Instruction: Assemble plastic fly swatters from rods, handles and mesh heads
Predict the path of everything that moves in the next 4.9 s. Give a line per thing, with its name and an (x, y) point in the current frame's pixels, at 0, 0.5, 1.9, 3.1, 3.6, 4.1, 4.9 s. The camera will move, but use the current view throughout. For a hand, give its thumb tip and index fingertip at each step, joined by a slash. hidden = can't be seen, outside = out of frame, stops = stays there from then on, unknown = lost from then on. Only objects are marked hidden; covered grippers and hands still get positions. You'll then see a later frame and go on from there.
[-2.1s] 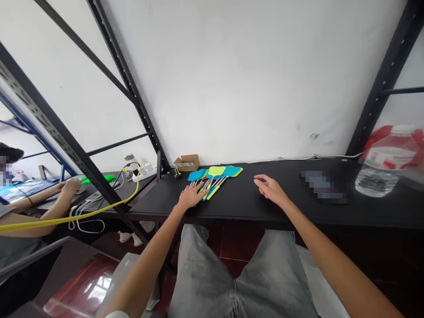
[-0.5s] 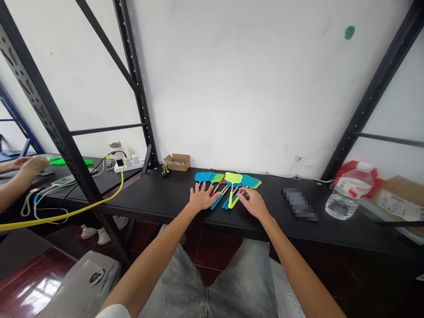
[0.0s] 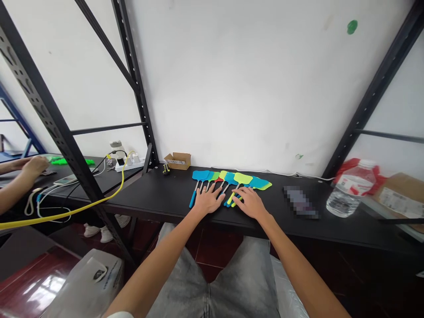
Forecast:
bunch of colorful fly swatters: (227, 186) (221, 186) (212, 186) (214, 186) (212, 186) stops
left hand: (225, 195)/(222, 187) (216, 193)/(213, 188) (231, 201)/(227, 191) (230, 201)/(226, 192) unknown
right hand: (234, 196)/(232, 191) (237, 196)/(229, 192) (239, 193)/(236, 189) (254, 195)/(251, 186) (255, 194)/(253, 186) (256, 194)/(252, 188) (239, 194)/(239, 187)

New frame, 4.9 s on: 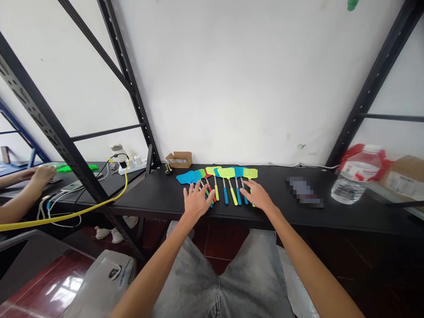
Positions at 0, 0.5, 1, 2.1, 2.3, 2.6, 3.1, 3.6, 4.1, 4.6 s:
yellow-green telescopic fly swatter: (251, 183) hidden hidden (215, 183) (217, 184) (221, 184) (232, 176) (231, 184) stops
bunch of colorful fly swatters: (213, 183) (210, 181) (195, 181) (194, 184) (191, 183) (188, 186) stops
left hand: (215, 192)/(210, 186) (214, 193)/(211, 186) (200, 190)/(199, 186) (207, 194)/(208, 188) (203, 195)/(206, 189) (200, 194)/(204, 189) (226, 187)/(227, 184) (228, 190)/(224, 199) stops
right hand: (242, 189)/(242, 182) (215, 193)/(216, 184) (199, 189)/(200, 178) (209, 188)/(214, 187) (209, 189)/(214, 186) (216, 188)/(217, 187) (229, 175)/(228, 179) (232, 173)/(232, 179) (233, 173)/(233, 180) (235, 172)/(231, 177)

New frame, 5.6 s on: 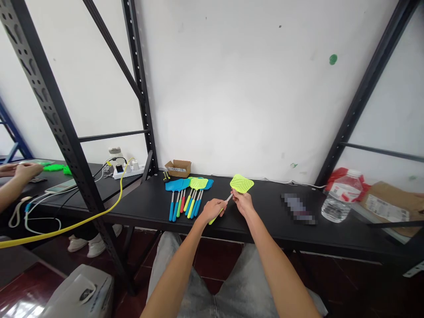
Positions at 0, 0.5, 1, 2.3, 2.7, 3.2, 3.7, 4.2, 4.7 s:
yellow-green telescopic fly swatter: (230, 197) (231, 196) (235, 198) (235, 209) (236, 206) (237, 205) (230, 199) (238, 194) (237, 194)
right hand: (231, 190)/(233, 189) (234, 188)/(237, 188) (239, 188)/(243, 188) (242, 190)/(242, 190) (242, 189)/(243, 189) (247, 187)/(250, 188) (255, 184)/(258, 187) (240, 190)/(237, 192) (245, 186)/(243, 190)

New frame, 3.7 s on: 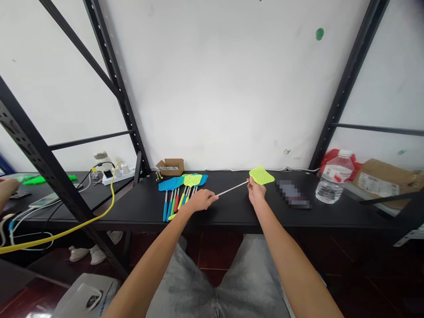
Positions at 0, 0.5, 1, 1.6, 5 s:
yellow-green telescopic fly swatter: (224, 193) (232, 187) (231, 187) (225, 185) (209, 190)
left hand: (220, 196)/(212, 206) (225, 190)/(222, 195) (225, 191)/(221, 195) (206, 192)/(202, 195) (212, 188)/(210, 194)
right hand: (248, 175)/(252, 178) (234, 182)/(232, 185) (238, 179)/(237, 182) (242, 177)/(241, 180) unknown

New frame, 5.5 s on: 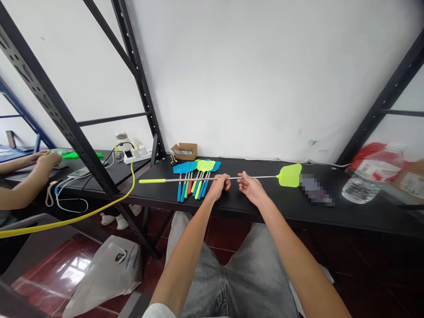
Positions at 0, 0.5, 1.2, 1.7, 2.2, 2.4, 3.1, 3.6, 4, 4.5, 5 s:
yellow-green telescopic fly swatter: (224, 178) (235, 174) (248, 173) (246, 175) (250, 174) (255, 175) (254, 175) (244, 174) (236, 174) (226, 174) (220, 174)
left hand: (230, 176)/(226, 184) (221, 168)/(220, 179) (223, 170)/(221, 180) (218, 168)/(217, 178) (223, 170)/(222, 180) (217, 168)/(219, 179) (216, 169)/(217, 179) (217, 168)/(217, 179) (222, 170)/(219, 180) stops
right hand: (242, 172)/(240, 176) (257, 166)/(252, 172) (244, 171)/(241, 175) (253, 168)/(248, 173) (249, 169)/(245, 175) (253, 169)/(249, 174) (256, 168)/(252, 174) (254, 168)/(250, 173) (253, 168)/(247, 172) stops

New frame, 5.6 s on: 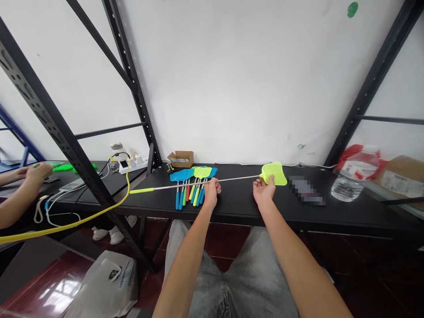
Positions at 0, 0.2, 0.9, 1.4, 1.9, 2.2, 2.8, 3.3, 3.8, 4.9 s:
yellow-green telescopic fly swatter: (211, 182) (210, 183) (210, 184) (208, 187) (203, 188) (208, 190) (250, 175) (248, 177) (243, 180) (240, 181)
left hand: (219, 179)/(214, 186) (221, 178)/(215, 186) (224, 177)/(222, 190) (227, 176)/(226, 192) (225, 176)/(225, 192) (229, 177)/(228, 193) (217, 176)/(218, 187) (218, 179)/(216, 187) (213, 179)/(211, 186) (218, 178)/(216, 187)
right hand: (274, 173)/(265, 176) (271, 172)/(265, 176) (266, 175)/(262, 174) (254, 172)/(248, 172) (244, 173)/(237, 173) (250, 172)/(245, 173) (298, 163)/(289, 163) (296, 166)/(289, 168) (288, 173)/(281, 175) (277, 175)/(271, 176)

